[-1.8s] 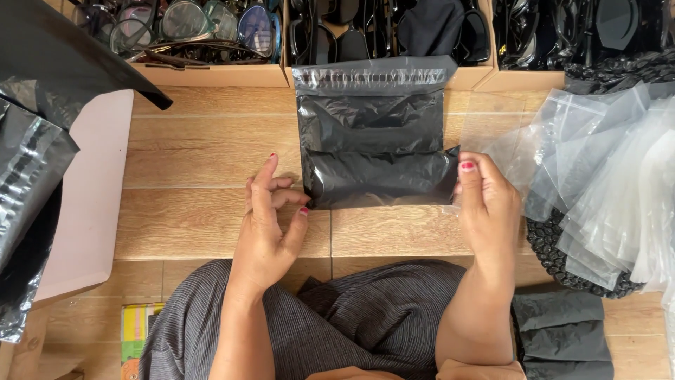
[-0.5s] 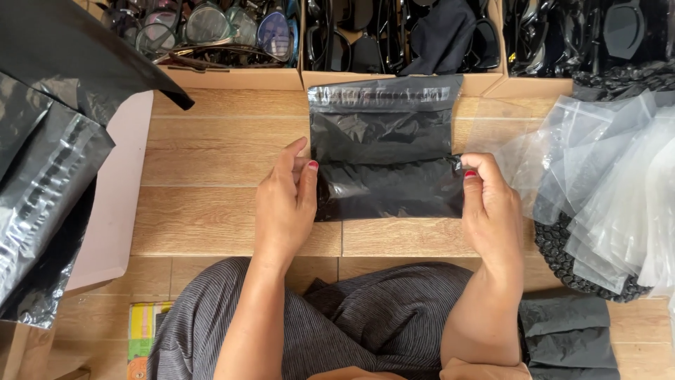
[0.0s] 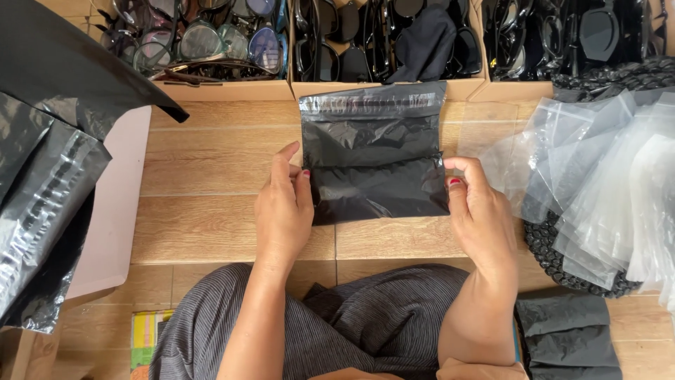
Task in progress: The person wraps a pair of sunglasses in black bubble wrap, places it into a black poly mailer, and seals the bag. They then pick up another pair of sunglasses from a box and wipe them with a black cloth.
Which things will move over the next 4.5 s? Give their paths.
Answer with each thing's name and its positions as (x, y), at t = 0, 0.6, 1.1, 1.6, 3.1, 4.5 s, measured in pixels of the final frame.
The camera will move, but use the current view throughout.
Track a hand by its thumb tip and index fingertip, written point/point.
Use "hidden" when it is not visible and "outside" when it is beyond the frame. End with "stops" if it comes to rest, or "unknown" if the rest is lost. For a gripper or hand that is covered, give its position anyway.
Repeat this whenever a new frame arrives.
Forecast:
black poly mailer package: (374, 169) (375, 165) (373, 165) (366, 178) (357, 172) (377, 274)
left hand: (301, 177)/(297, 149) (306, 174)/(309, 160) (331, 230)/(320, 164) (311, 203)/(295, 157) (295, 202)/(284, 169) (379, 319)/(371, 281)
right hand: (459, 184)/(448, 166) (454, 179)/(456, 157) (417, 224)/(419, 165) (425, 193)/(433, 163) (404, 206)/(411, 146) (451, 264)/(433, 191)

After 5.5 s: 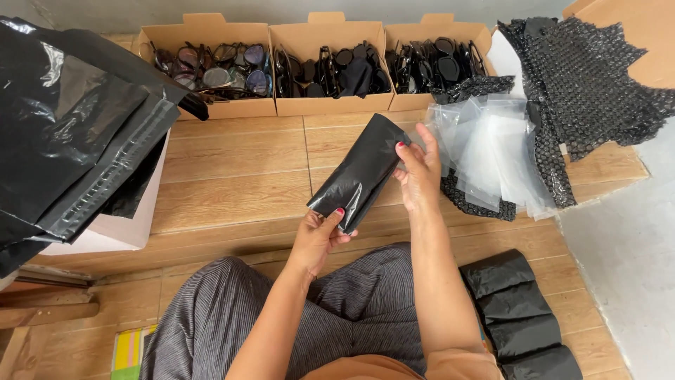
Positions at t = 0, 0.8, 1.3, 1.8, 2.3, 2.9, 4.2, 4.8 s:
black poly mailer package: (361, 174) (483, 236) (539, 315) (504, 289) (517, 277) stops
left hand: (344, 211)/(340, 211) (428, 273)/(423, 264) (498, 330)/(491, 326) (477, 312)/(468, 308) (503, 310)/(519, 289) (500, 314)/(514, 284) (295, 170)/(281, 159) (306, 144)/(298, 145)
right hand: (399, 145)/(419, 128) (542, 225)/(541, 221) (591, 310)/(586, 311) (536, 270)/(535, 269) (536, 264)/(543, 259) (542, 262)/(557, 252) (312, 171)/(317, 152) (354, 88)/(352, 82)

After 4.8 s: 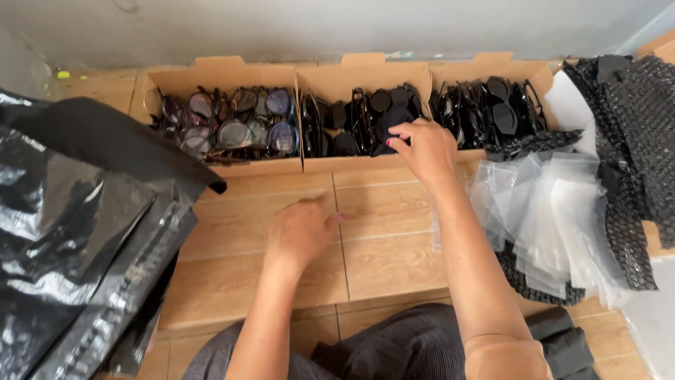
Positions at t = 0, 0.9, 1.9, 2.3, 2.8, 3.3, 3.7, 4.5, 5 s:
black cleaning cloth: (394, 125) (308, 123) (369, 149) (342, 146) (367, 131) (381, 133) (334, 154) (353, 143) (375, 139)
gray-framed sunglasses: (312, 125) hidden (345, 139) (345, 129) (358, 152) (367, 160) (325, 135) (346, 140) (367, 165)
left hand: (339, 217)/(327, 210) (258, 111)/(281, 106) (322, 112)/(353, 100) (325, 114)/(371, 109) (351, 120)/(372, 113) (368, 123)/(388, 126) (288, 112)/(324, 98) (310, 111)/(355, 97) (379, 137)/(387, 139)
right hand: (391, 142)/(389, 134) (308, 143)/(306, 135) (379, 155)/(378, 152) (343, 209)/(336, 159) (346, 197)/(353, 139) (368, 179)/(376, 129) (338, 222)/(326, 172) (358, 183)/(345, 148) (385, 158)/(393, 117)

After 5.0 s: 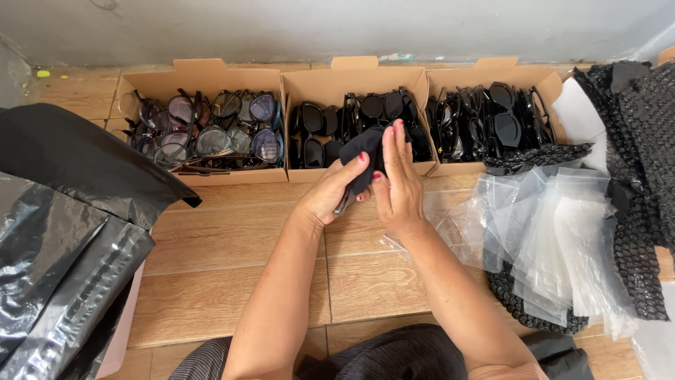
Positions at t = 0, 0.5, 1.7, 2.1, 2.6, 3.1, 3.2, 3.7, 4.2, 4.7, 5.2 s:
black cleaning cloth: (365, 153) (303, 168) (383, 171) (366, 163) (387, 138) (395, 157) (412, 151) (358, 182) (341, 180) (363, 162) (368, 183)
gray-framed sunglasses: (359, 177) (292, 137) (379, 155) (358, 148) (373, 160) (386, 169) (389, 170) (367, 156) (359, 146) (366, 170) (310, 140)
left hand: (370, 152)/(379, 152) (272, 115)/(304, 100) (370, 149)/(383, 135) (349, 134)/(359, 128) (389, 155)/(382, 150) (411, 185)/(387, 175) (408, 182)/(392, 170) (364, 145)/(375, 143) (341, 131)/(359, 119) (365, 133)/(382, 137) (286, 118)/(315, 105)
right hand: (376, 174)/(385, 130) (318, 235)/(308, 189) (385, 159)/(379, 164) (377, 183)/(369, 157) (378, 161)/(379, 130) (415, 149)/(403, 146) (434, 139)/(420, 138) (373, 185)/(362, 143) (334, 220)/(347, 154) (350, 185)/(368, 138) (384, 177)/(378, 182)

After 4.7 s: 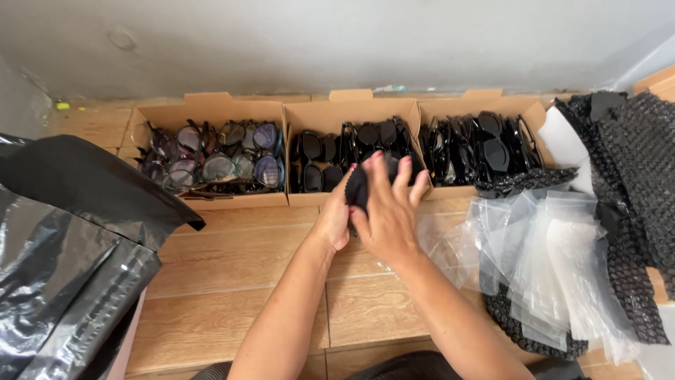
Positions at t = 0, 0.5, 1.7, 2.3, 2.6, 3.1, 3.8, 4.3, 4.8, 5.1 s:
black cleaning cloth: (361, 188) (365, 207) (324, 199) (376, 156) (383, 175) (402, 214) (342, 209) (339, 208) (341, 216) (341, 213)
gray-framed sunglasses: (364, 195) (311, 167) (301, 161) (365, 193) (366, 183) (299, 166) (345, 186) (341, 185) (347, 192) (346, 190)
left hand: (362, 161)/(379, 164) (288, 148)/(315, 135) (271, 146)/(310, 138) (375, 166)/(384, 174) (365, 174)/(371, 192) (276, 144)/(308, 154) (336, 153)/(348, 180) (340, 159)/(347, 177) (345, 166)/(347, 186) (341, 164)/(351, 180)
right hand: (349, 209)/(365, 166) (381, 202)/(375, 206) (333, 229)/(323, 197) (375, 188)/(372, 160) (392, 177)/(391, 170) (414, 195)/(404, 193) (348, 218)/(321, 224) (348, 216)/(322, 226) (347, 221)/(324, 234) (352, 212)/(326, 215)

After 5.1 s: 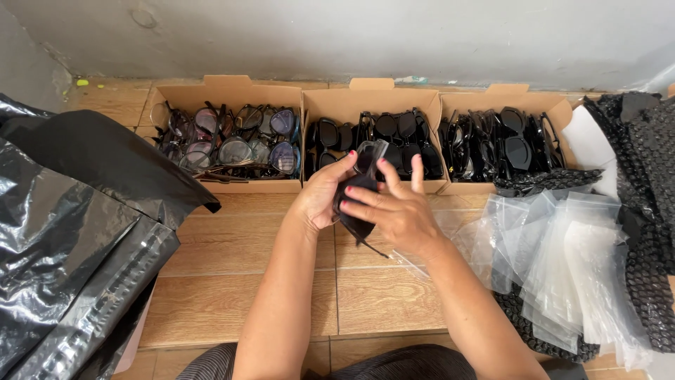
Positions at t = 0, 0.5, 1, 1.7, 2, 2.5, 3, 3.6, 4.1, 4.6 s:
black cleaning cloth: (358, 203) (374, 181) (390, 180) (428, 178) (461, 183) (433, 178) (458, 190) (488, 210) (359, 204) (364, 198)
gray-framed sunglasses: (364, 179) (363, 192) (364, 202) (393, 206) (386, 185) (393, 196) (378, 183) (329, 149) (333, 155) (342, 153)
left hand: (360, 153)/(370, 169) (371, 155)/(383, 173) (380, 171)/(387, 188) (403, 179)/(412, 195) (388, 170)/(397, 193) (397, 175)/(408, 193) (379, 164)/(390, 189) (328, 145)/(321, 127) (335, 150)/(325, 124) (340, 153)/(328, 126)
right hand: (368, 202)/(342, 204) (400, 182)/(383, 153) (411, 173)/(392, 173) (437, 166)/(426, 168) (439, 162)/(446, 156) (420, 166)/(425, 160) (454, 166)/(456, 165) (462, 218)/(488, 184) (364, 208)/(358, 200) (371, 199)/(366, 197)

